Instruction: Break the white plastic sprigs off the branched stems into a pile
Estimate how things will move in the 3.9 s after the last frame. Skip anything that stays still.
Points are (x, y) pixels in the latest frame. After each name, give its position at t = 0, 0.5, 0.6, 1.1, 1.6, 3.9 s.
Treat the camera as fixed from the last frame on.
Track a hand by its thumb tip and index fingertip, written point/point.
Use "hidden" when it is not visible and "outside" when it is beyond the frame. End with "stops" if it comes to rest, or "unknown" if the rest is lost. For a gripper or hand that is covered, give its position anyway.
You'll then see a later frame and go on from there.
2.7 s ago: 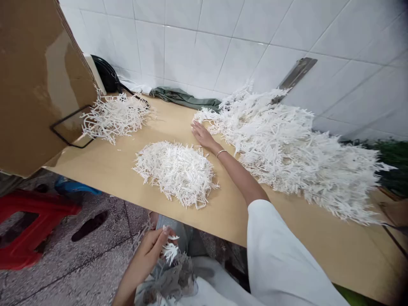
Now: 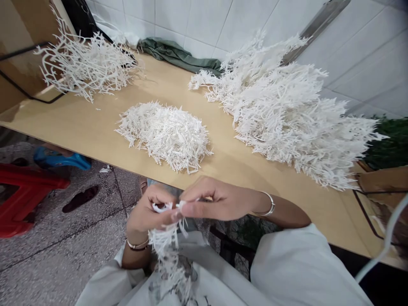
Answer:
white branched plastic stem: (166, 242) (177, 248) (169, 255) (172, 220) (176, 196) (168, 221)
small white plastic sprig: hidden (185, 212) (211, 207) (196, 137) hidden hidden
right hand: (181, 211)/(205, 219) (191, 207)/(223, 213) (197, 202)/(224, 207) (192, 137)/(200, 146) (199, 136)/(210, 136) (209, 174)/(235, 183)

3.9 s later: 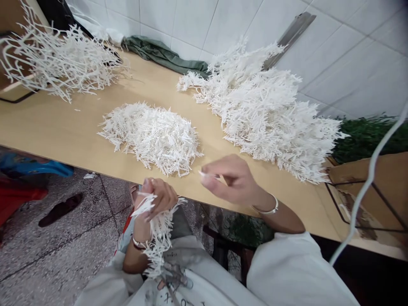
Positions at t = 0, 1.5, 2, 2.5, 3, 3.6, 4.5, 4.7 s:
white branched plastic stem: (159, 231) (179, 247) (182, 247) (179, 237) (177, 228) (165, 241) (174, 246) (176, 246)
small white plastic sprig: hidden (193, 203) (196, 203) (201, 160) hidden hidden hidden hidden
small white plastic sprig: hidden hidden hidden hidden hidden hidden (244, 149) (211, 182)
left hand: (147, 176)/(151, 206) (184, 194)/(175, 218) unknown
right hand: (200, 179)/(226, 186) (193, 197)/(211, 209) (197, 197)/(213, 214) (204, 162)/(212, 182) (187, 147)/(208, 155) (187, 186)/(208, 196) (273, 123)/(258, 155) (219, 170)/(219, 189)

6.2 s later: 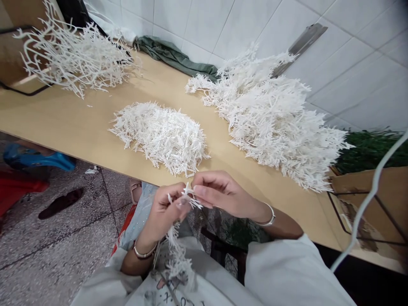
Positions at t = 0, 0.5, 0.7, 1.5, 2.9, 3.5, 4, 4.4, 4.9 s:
white branched plastic stem: (177, 245) (173, 252) (174, 253) (166, 210) (179, 213) (95, 147) (38, 102) (51, 105) outside
small white plastic sprig: (191, 198) (200, 200) (204, 197) (225, 153) hidden hidden hidden hidden hidden
small white plastic sprig: hidden hidden hidden hidden (191, 178) (228, 175) (197, 113) hidden hidden
left hand: (187, 197)/(182, 212) (194, 215)/(180, 231) (194, 210)/(184, 226) (186, 163)/(180, 178) (180, 173)/(172, 193) unknown
right hand: (194, 192)/(202, 202) (200, 187)/(221, 198) (199, 187)/(222, 197) (234, 146)/(245, 168) (203, 174)/(209, 184) (239, 172)/(241, 184) (193, 119)/(208, 127) (184, 128)/(205, 129) (196, 129)/(213, 140)

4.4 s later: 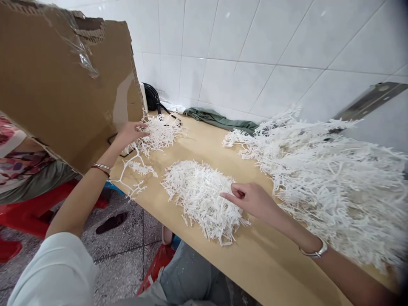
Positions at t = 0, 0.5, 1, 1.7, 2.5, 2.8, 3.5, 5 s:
white branched plastic stem: (135, 166) (119, 159) hidden outside outside outside outside outside
left hand: (150, 135)/(147, 129) (124, 114)/(121, 118) outside/(180, 292) outside outside outside outside outside/(225, 269)
right hand: (221, 194)/(244, 198) (233, 204)/(252, 219) (233, 281)/(246, 290) outside outside outside outside outside

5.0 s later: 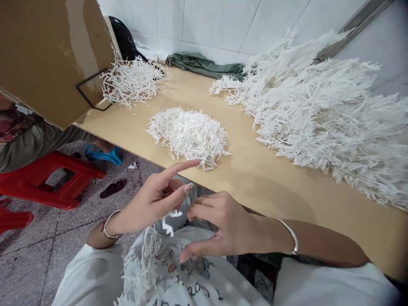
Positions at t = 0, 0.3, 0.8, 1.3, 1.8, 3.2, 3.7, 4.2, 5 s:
white branched plastic stem: (148, 259) (152, 265) (188, 198) (192, 184) (187, 183) (194, 185) (193, 190) (194, 186) (196, 180)
left hand: (188, 190)/(198, 162) (191, 181)/(202, 172) (176, 169)/(185, 187) (158, 162)/(180, 173) (127, 214)/(158, 170) (195, 176)/(198, 193) (192, 180)/(187, 192) unknown
right hand: (182, 262)/(195, 226) (169, 228)/(189, 227) (197, 180)/(206, 199) (216, 159)/(225, 185) (221, 173)/(233, 200) (201, 178)/(212, 186) (200, 179)/(220, 196) (212, 166)/(232, 181) (215, 137)/(228, 148)

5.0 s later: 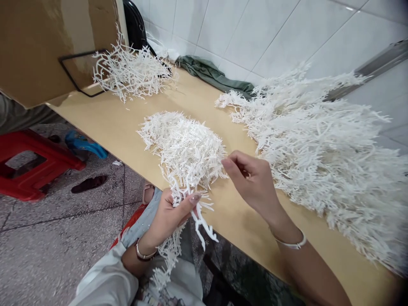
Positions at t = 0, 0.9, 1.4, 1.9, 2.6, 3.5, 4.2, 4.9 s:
white branched plastic stem: (184, 212) (184, 248) (163, 255) (171, 232) (180, 225) (171, 249) (167, 253) (174, 220)
small white plastic sprig: hidden (204, 228) (225, 156) hidden hidden hidden hidden hidden
small white plastic sprig: hidden hidden hidden hidden (197, 205) (199, 215) (214, 186) hidden
left hand: (197, 193)/(193, 219) (192, 225)/(174, 249) (151, 222)/(146, 241) (173, 194)/(165, 214) (184, 211)/(190, 221) (187, 230)/(181, 233) (171, 209)/(175, 226) (182, 185)/(183, 194)
right hand: (218, 162)/(230, 178) (203, 224)/(225, 244) (225, 163)/(237, 184) (208, 161)/(226, 174) (199, 206)/(212, 226) (192, 225)/(210, 248) (208, 187)/(227, 211) (208, 159)/(233, 170)

